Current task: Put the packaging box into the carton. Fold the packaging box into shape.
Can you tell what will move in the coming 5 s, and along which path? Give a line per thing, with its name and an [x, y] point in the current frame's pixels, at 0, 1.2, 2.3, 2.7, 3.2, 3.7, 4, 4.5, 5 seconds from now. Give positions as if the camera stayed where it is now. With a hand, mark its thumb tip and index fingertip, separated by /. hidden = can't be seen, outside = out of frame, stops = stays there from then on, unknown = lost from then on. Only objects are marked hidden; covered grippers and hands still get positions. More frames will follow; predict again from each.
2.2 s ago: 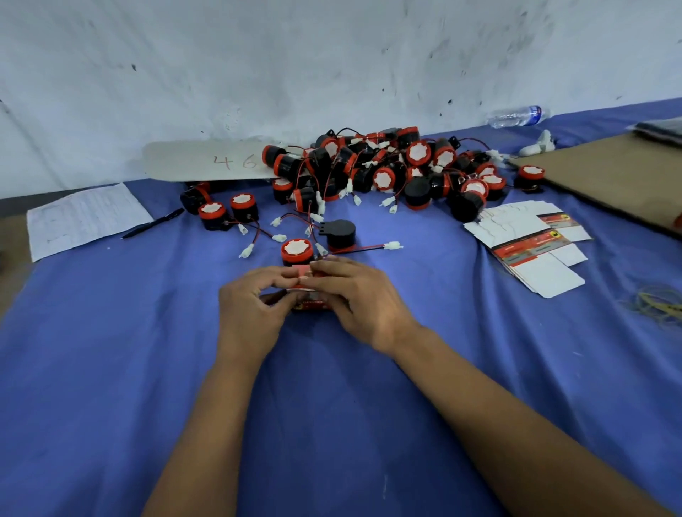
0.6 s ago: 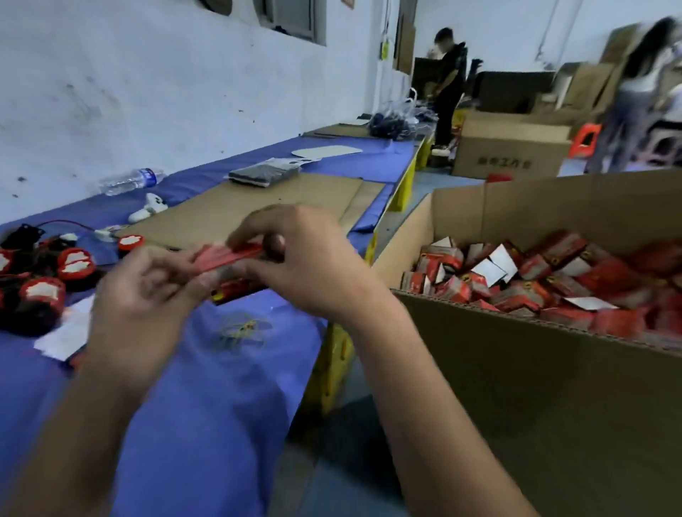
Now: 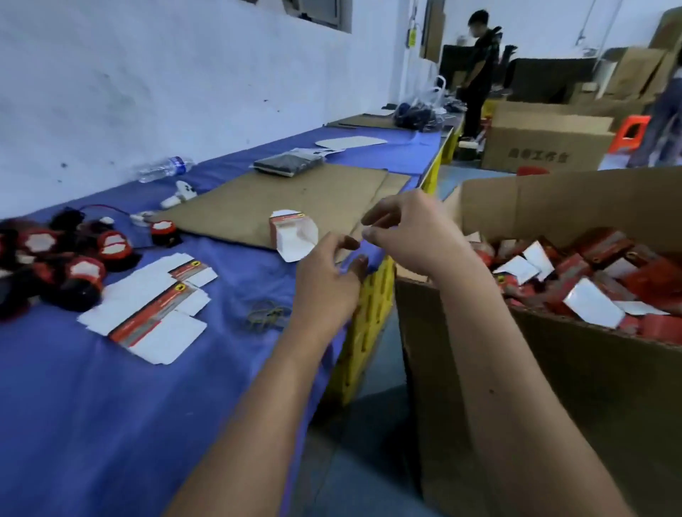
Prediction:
red and white packaging box: [149, 317] [125, 322] outside outside outside outside outside outside outside
left hand: [362, 254]/[357, 247] [62, 341]/[63, 351] outside outside unknown
right hand: [367, 231]/[365, 224] [69, 350]/[145, 255] outside outside outside outside outside outside outside

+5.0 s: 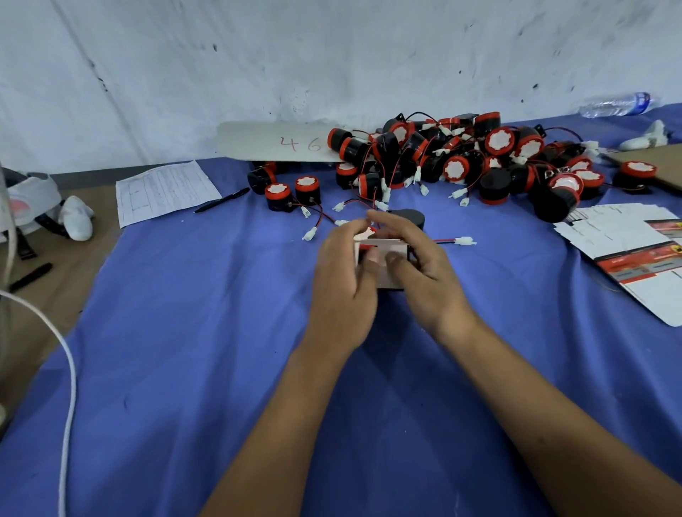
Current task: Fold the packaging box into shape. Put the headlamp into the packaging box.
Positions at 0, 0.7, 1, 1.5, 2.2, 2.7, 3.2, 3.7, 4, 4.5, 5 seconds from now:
red and white packaging box: [380, 263] [372, 266] [373, 255] [387, 249] [372, 252] [387, 250] [383, 249] [378, 234] [355, 271] [338, 272] [352, 275]
black and red headlamp with wire: [408, 220] [408, 220] [408, 220] [408, 220] [408, 220] [408, 220] [408, 220] [408, 220] [408, 220] [407, 237] [416, 226]
left hand: [369, 248]/[371, 224] [357, 248]/[348, 215] [368, 253]/[358, 225] [407, 270]/[386, 223] [378, 275]/[346, 210] [383, 270]/[366, 210] [366, 257]/[359, 213] [349, 238]/[358, 230] [327, 264]/[331, 252] [313, 271]/[315, 259] [321, 273]/[324, 266]
right hand: [391, 261]/[368, 221] [381, 243]/[361, 232] [390, 234]/[375, 207] [393, 244]/[378, 227] [376, 276]/[387, 220] [381, 253]/[382, 235] [384, 259]/[375, 234] [383, 271]/[377, 253] [405, 257]/[379, 260] [381, 251]/[399, 226] [444, 215]/[455, 197]

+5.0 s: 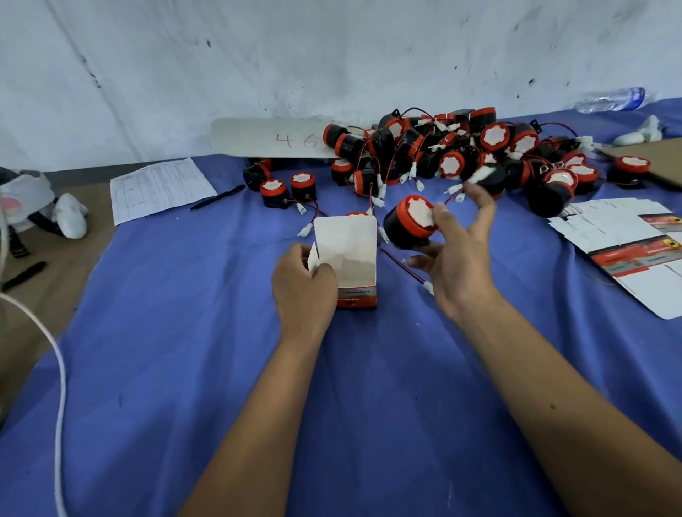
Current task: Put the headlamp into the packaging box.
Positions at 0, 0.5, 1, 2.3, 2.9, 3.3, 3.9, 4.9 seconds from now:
red and white packaging box: [347, 271] [356, 277] [356, 278] [356, 280] [370, 281] [376, 281] [380, 275] [375, 275]
black and red headlamp with wire: [410, 222] [327, 247] [347, 246] hidden hidden hidden [371, 265] hidden
left hand: [316, 269]/[319, 262] [331, 259]/[336, 249] [340, 271]/[348, 249] [353, 268]/[358, 260] [342, 267]/[358, 258] [351, 265]/[362, 269] [379, 262]/[367, 260] [366, 277]/[354, 255]
right hand: [438, 210]/[449, 192] [339, 270]/[342, 229] [373, 265]/[374, 255] [367, 252]/[369, 260] [359, 252]/[362, 245] [364, 252]/[371, 254] [396, 228]/[382, 224] [365, 253]/[365, 264]

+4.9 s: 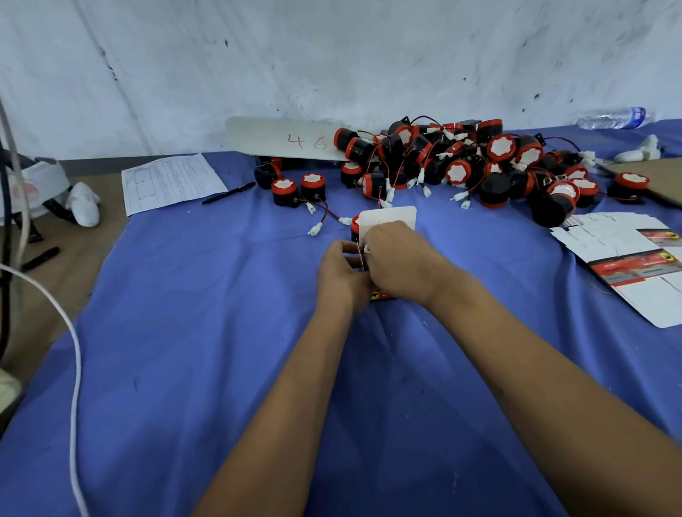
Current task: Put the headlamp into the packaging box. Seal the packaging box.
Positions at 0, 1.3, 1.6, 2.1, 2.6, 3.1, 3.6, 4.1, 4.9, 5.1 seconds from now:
red and white packaging box: [384, 275] [384, 276] [384, 275] [387, 276] [382, 275] [381, 273] [384, 271] [393, 279] [381, 286] [381, 288]
left hand: [375, 276]/[363, 255] [372, 266]/[361, 254] [374, 267]/[362, 257] [383, 260]/[367, 256] [382, 287]/[369, 261] [383, 288]/[369, 261] [395, 291]/[374, 258] [358, 249]/[375, 255] [349, 268]/[375, 265] [370, 280]/[373, 271]
right hand: [376, 252]/[376, 263] [374, 248]/[377, 257] [359, 245]/[367, 261] [381, 251]/[367, 256] [371, 253]/[360, 262] [375, 261]/[371, 270] [372, 275]/[373, 288] [394, 251]/[396, 237] [388, 277]/[380, 263] [384, 292]/[381, 263]

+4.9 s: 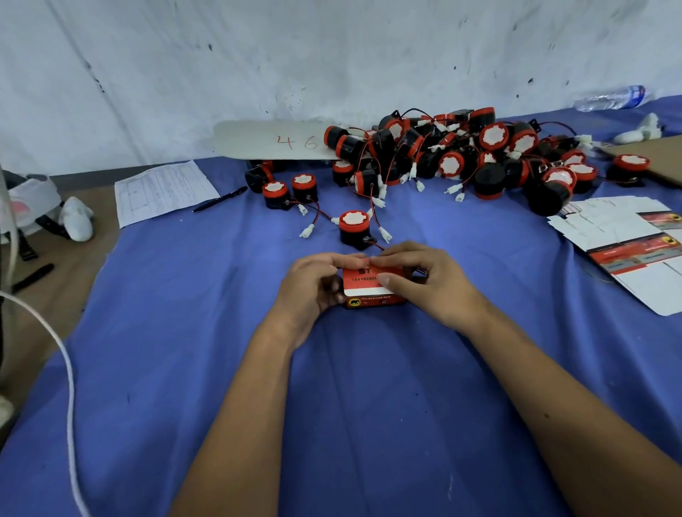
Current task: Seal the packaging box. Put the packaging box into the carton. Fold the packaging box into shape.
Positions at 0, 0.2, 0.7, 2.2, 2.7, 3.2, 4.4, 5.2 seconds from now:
red and white packaging box: [373, 287] [373, 289] [374, 285] [371, 276] [351, 274] outside hidden hidden
red and white packaging box: [634, 253] [634, 253] [634, 253] [634, 253] [634, 253] [634, 253] [644, 250] [402, 247]
left hand: [340, 270]/[366, 266] [362, 281]/[364, 272] [374, 296]/[363, 251] [353, 283]/[354, 274] [340, 291]/[351, 257] unknown
right hand: [380, 277]/[371, 263] [375, 292]/[372, 263] [375, 284]/[368, 261] [391, 285]/[381, 272] [375, 284]/[363, 264] outside [607, 266]/outside [398, 289]/[407, 210]

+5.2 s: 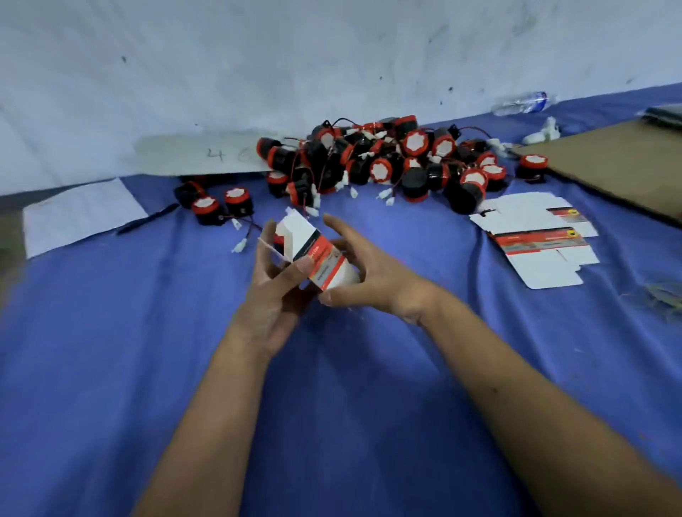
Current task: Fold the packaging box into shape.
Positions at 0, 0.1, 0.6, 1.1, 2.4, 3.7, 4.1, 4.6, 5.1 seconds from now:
red and white packaging box: [318, 259] [289, 267] [245, 242] [302, 254] [297, 270] [292, 254] [287, 252] [297, 256] [313, 264]
left hand: [318, 256]/[293, 223] [288, 273]/[263, 229] [290, 258]/[192, 212] [319, 274]/[264, 212] [286, 252]/[289, 237] [288, 260]/[284, 214] [308, 273]/[293, 221] [317, 275]/[292, 217] [322, 288]/[294, 225]
right hand: [319, 300]/[325, 221] [290, 303]/[296, 224] [295, 260]/[302, 232] [308, 248]/[312, 228] [307, 258]/[310, 216] [303, 264]/[309, 222] [301, 254]/[299, 214] [305, 250]/[304, 237] [312, 256]/[312, 244]

